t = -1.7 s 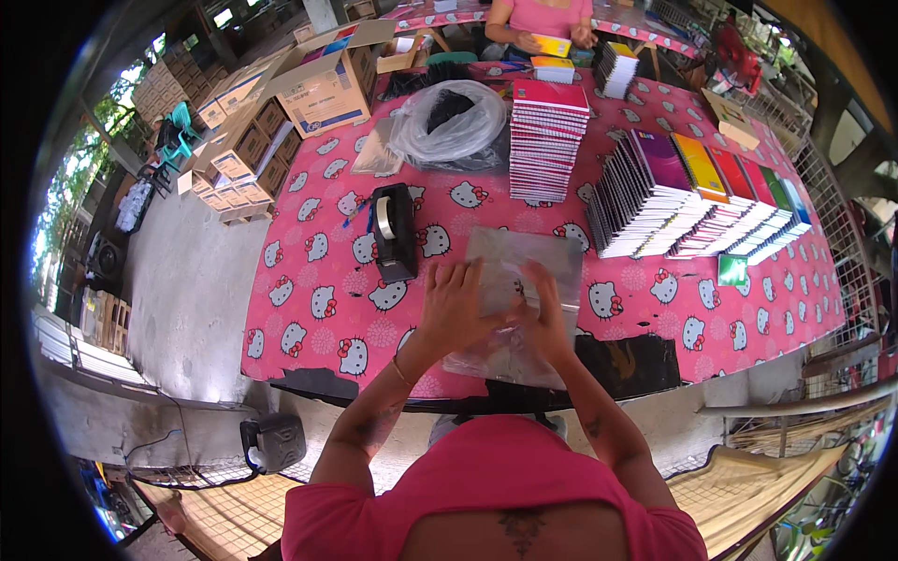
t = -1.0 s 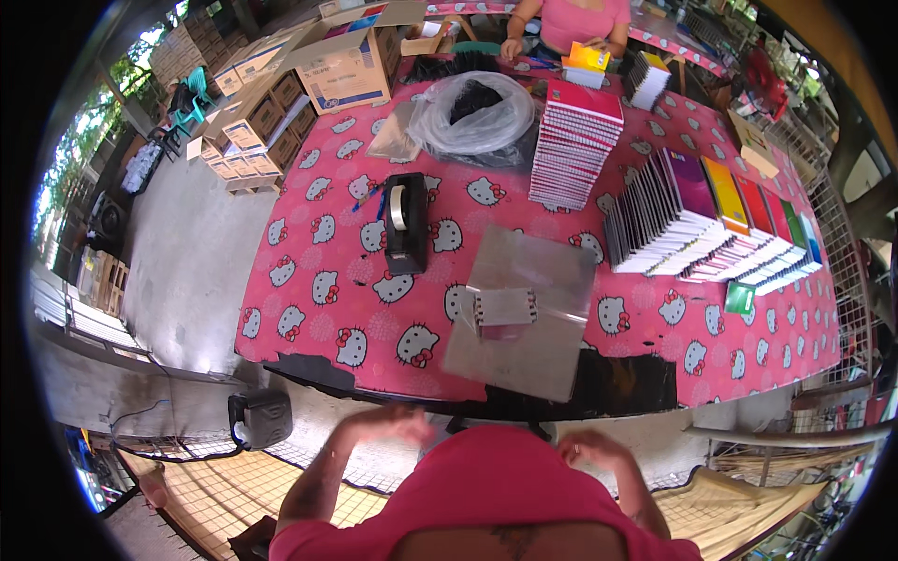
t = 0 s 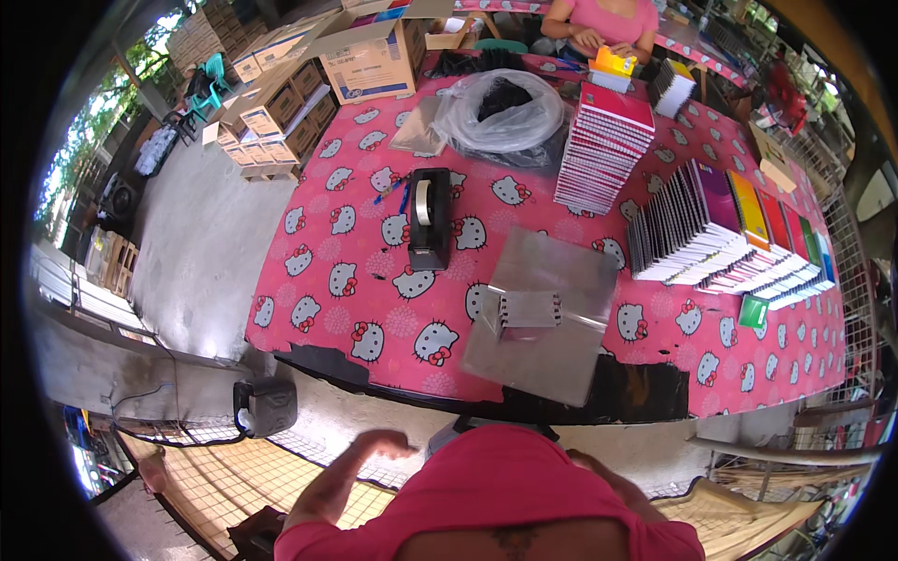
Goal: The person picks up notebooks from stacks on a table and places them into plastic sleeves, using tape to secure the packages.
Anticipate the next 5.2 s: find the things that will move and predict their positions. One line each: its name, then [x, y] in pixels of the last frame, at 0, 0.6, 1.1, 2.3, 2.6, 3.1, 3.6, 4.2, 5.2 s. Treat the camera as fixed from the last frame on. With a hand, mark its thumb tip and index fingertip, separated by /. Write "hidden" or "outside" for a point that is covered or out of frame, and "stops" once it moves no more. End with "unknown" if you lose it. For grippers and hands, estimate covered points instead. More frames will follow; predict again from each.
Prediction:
plastic-wrapped notebook bundle with purple cover: [530, 313] [557, 304] [549, 329] [551, 332] [555, 331] [547, 324] [546, 334] [551, 341] [545, 331]
left hand: [419, 454]/[400, 462] [556, 324]/[536, 274] [511, 301]/[517, 286] [517, 320]/[529, 316] [549, 320]/[558, 314] [537, 320]/[543, 294] [536, 312]/[547, 297] [540, 338]/[541, 325] [422, 241]/[422, 245]
right hand: [555, 458]/[558, 452] [545, 345]/[516, 331] [579, 318]/[582, 292] [585, 346]/[602, 306] [549, 369]/[546, 339] [552, 308]/[552, 291] [549, 319]/[546, 284] [557, 339]/[561, 313] [555, 320]/[559, 300]

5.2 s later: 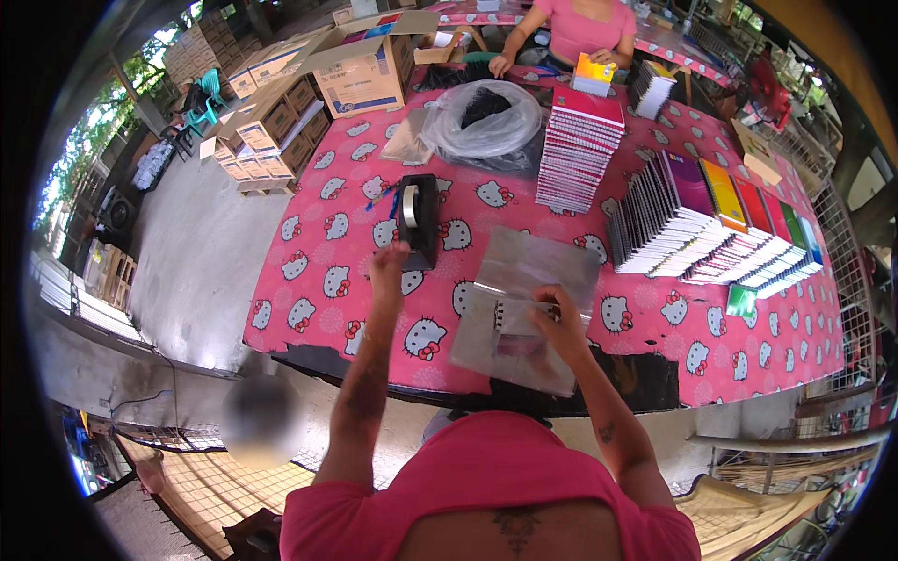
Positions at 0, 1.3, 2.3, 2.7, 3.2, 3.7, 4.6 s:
plastic-wrapped notebook bundle with purple cover: [522, 323] [515, 321] [300, 203] [357, 191] stops
green spiral notebook: [741, 300] [741, 300] [741, 300] [741, 300] [747, 298] [766, 302] [823, 321]
blue spiral notebook: [811, 240] [811, 240] [811, 240] [811, 240] [823, 257] [728, 350] [813, 336]
left hand: [405, 248]/[406, 252] [512, 344]/[499, 292] [292, 196]/[287, 206] [666, 290]/[670, 265] [731, 299]/[740, 286] [736, 312]/[743, 290] [756, 263]/[762, 237]
right hand: [533, 313]/[536, 294] [533, 338]/[549, 298] [652, 342]/[668, 331] [756, 309]/[769, 309] [818, 285]/[823, 273] [719, 361]/[727, 349] [775, 264]/[788, 245]

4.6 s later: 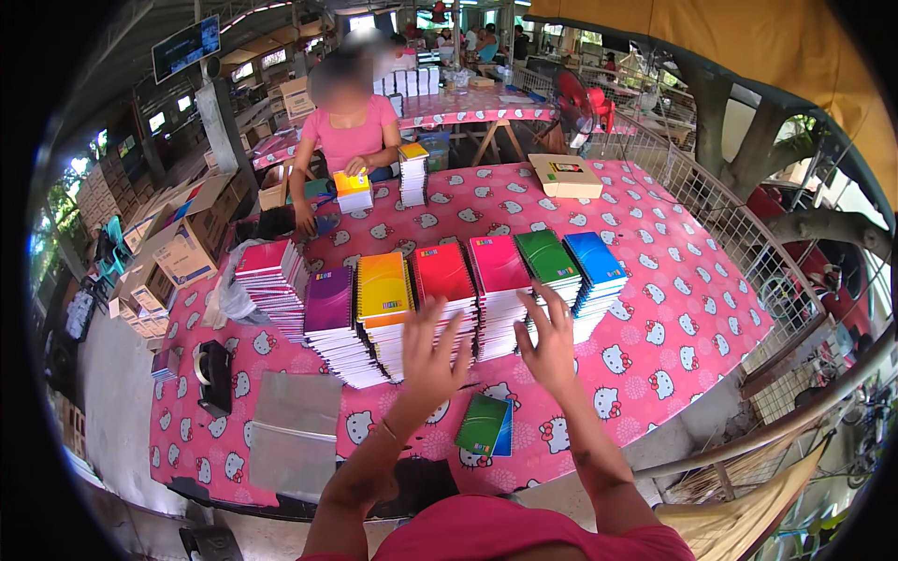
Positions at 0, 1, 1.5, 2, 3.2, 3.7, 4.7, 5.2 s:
pink spiral notebook: [498, 262] [489, 407] [484, 436] [484, 436] hidden hidden hidden hidden
red spiral notebook: [442, 273] [442, 273] [442, 273] [442, 273] [453, 434] [425, 433] stops
yellow spiral notebook: [382, 285] [377, 288] [428, 379] [471, 421] [478, 431] [474, 434] [460, 412] [482, 430]
pink spiral notebook: hidden [493, 268] [493, 268] [493, 268] [503, 431] [504, 434] [502, 438] [537, 402]
left hand: [468, 341]/[458, 311] [372, 322]/[373, 308] [398, 382]/[401, 371] [475, 451]/[476, 417] [485, 392]/[457, 393] [477, 414]/[468, 407] [448, 389]/[448, 386] [470, 407]/[459, 397]
right hand: [520, 324]/[524, 294] [481, 450]/[474, 434] [508, 383]/[462, 398] [488, 439]/[487, 426] [526, 416]/[508, 411] [532, 417]/[516, 418] [501, 410]/[504, 389] [549, 404]/[565, 381]

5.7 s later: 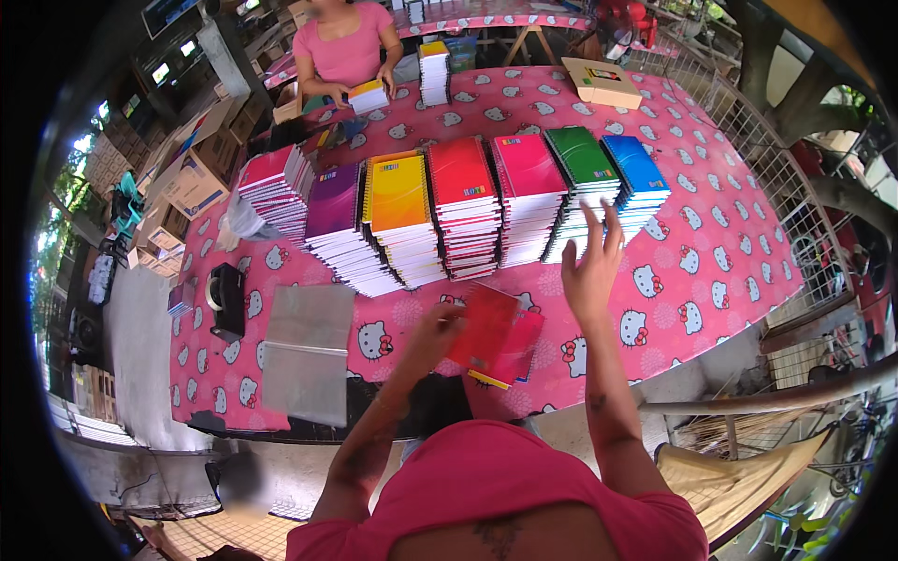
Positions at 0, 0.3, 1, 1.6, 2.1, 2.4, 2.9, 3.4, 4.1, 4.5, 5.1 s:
red spiral notebook: [481, 327] [506, 341] [506, 341] hidden hidden hidden hidden hidden hidden hidden hidden
green spiral notebook: [581, 156] [587, 157] [512, 351] [519, 357] [519, 357] [519, 357] [519, 357] hidden hidden hidden hidden
yellow spiral notebook: [398, 194] [398, 194] [467, 336] [481, 358] [481, 358] [481, 358] [481, 358] [481, 358] [471, 341] hidden hidden
red spiral notebook: [460, 170] [460, 170] [481, 308] [450, 306] [421, 181] [418, 185] [442, 171] [459, 176] stops
blue spiral notebook: [634, 164] [634, 164] [634, 164] [630, 163] [670, 168] [590, 292] [580, 312] [509, 347] [524, 349] [390, 343] hidden
purple spiral notebook: [333, 201] [333, 201] [333, 201] [333, 201] [333, 201] [333, 201] [333, 201] [295, 213] [499, 346] [408, 381] [288, 339]
left hand: [464, 328]/[459, 320] [475, 274]/[463, 246] [484, 312]/[480, 301] [450, 313]/[435, 288] [415, 169]/[396, 144] [395, 209]/[381, 184] [419, 137]/[409, 113] [298, 213]/[273, 202] [482, 346]/[476, 329] [402, 410]/[400, 382] [317, 371]/[303, 331]
right hand: [571, 246]/[581, 206] [602, 194]/[591, 174] [545, 334]/[534, 327] [627, 224]/[634, 186] [684, 209]/[685, 199] [583, 302]/[582, 297] [575, 318]/[572, 306] [534, 345]/[513, 335] [512, 339]/[521, 332] [423, 362]/[422, 362] [305, 373]/[322, 323]

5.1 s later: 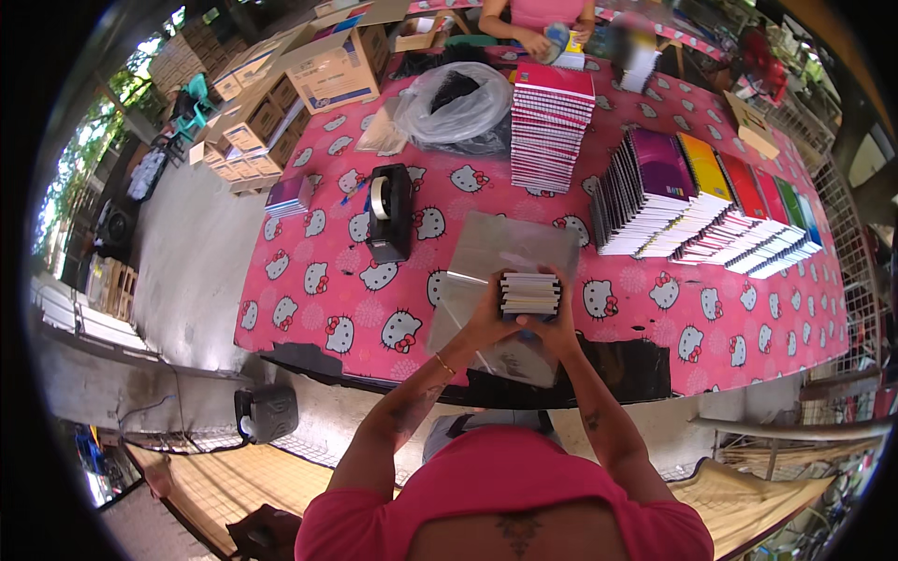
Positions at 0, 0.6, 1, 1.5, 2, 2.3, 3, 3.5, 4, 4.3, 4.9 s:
blue spiral notebook: [529, 314] [523, 316] [506, 326] [510, 306] [519, 281] stops
purple spiral notebook: [530, 278] [528, 271] [512, 288] hidden hidden hidden hidden hidden hidden hidden hidden
clear plastic sheet: [502, 295] [502, 295] [502, 295] [502, 295] [502, 295] [502, 295] [509, 299] [511, 291] [512, 282] stops
left hand: [532, 321]/[518, 272] [501, 326]/[490, 275] [506, 338]/[497, 280] [516, 294]/[489, 257] [509, 265]/[478, 275] [474, 263]/[473, 280] [454, 331]/[460, 328] [461, 304]/[461, 304] [490, 241]/[486, 242] [520, 235]/[518, 233] [523, 244]/[524, 238]
right hand: [519, 321]/[552, 269] [515, 318]/[542, 278] [497, 336]/[528, 287] [529, 328]/[550, 286] [552, 300]/[558, 287] [559, 296]/[553, 297] [535, 348]/[535, 341] [541, 336]/[545, 324] [485, 324]/[498, 292] stops

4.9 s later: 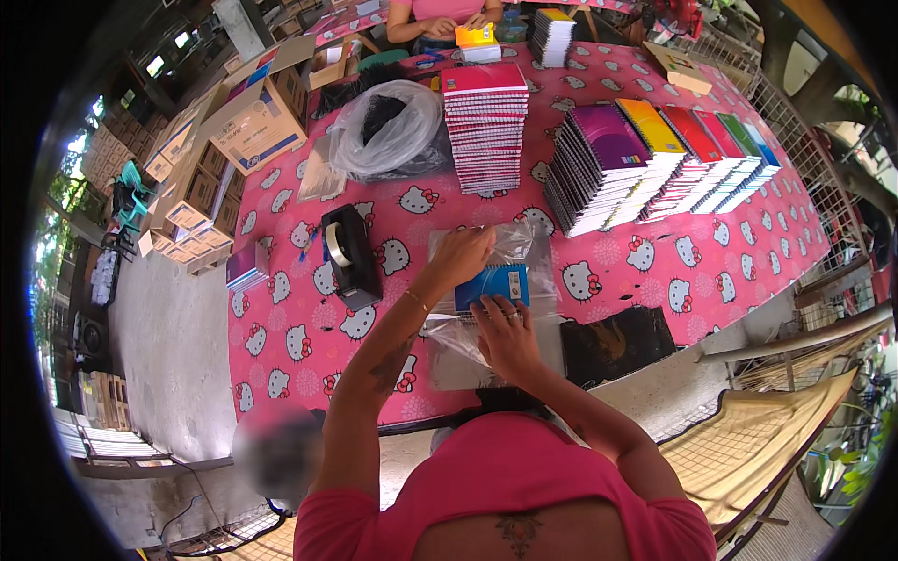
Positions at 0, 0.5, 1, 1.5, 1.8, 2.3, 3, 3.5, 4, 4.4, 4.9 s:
left hand: [487, 251]/[487, 245] [488, 293]/[488, 289] [492, 297]/[496, 282] [490, 308]/[494, 295] [492, 318]/[495, 302] [343, 284]/[344, 285] [481, 294]/[472, 299] [500, 313]/[487, 296] [452, 314]/[443, 292] [344, 281]/[346, 280] [415, 305]/[417, 290]
right hand: [482, 339]/[478, 307] [483, 335]/[481, 307] [488, 264]/[486, 254] [497, 337]/[497, 304] [501, 325]/[502, 298] [505, 323]/[505, 297] [506, 323]/[506, 301] [495, 285]/[493, 265] [533, 254]/[520, 245] [498, 311]/[492, 290] [476, 322]/[464, 291]

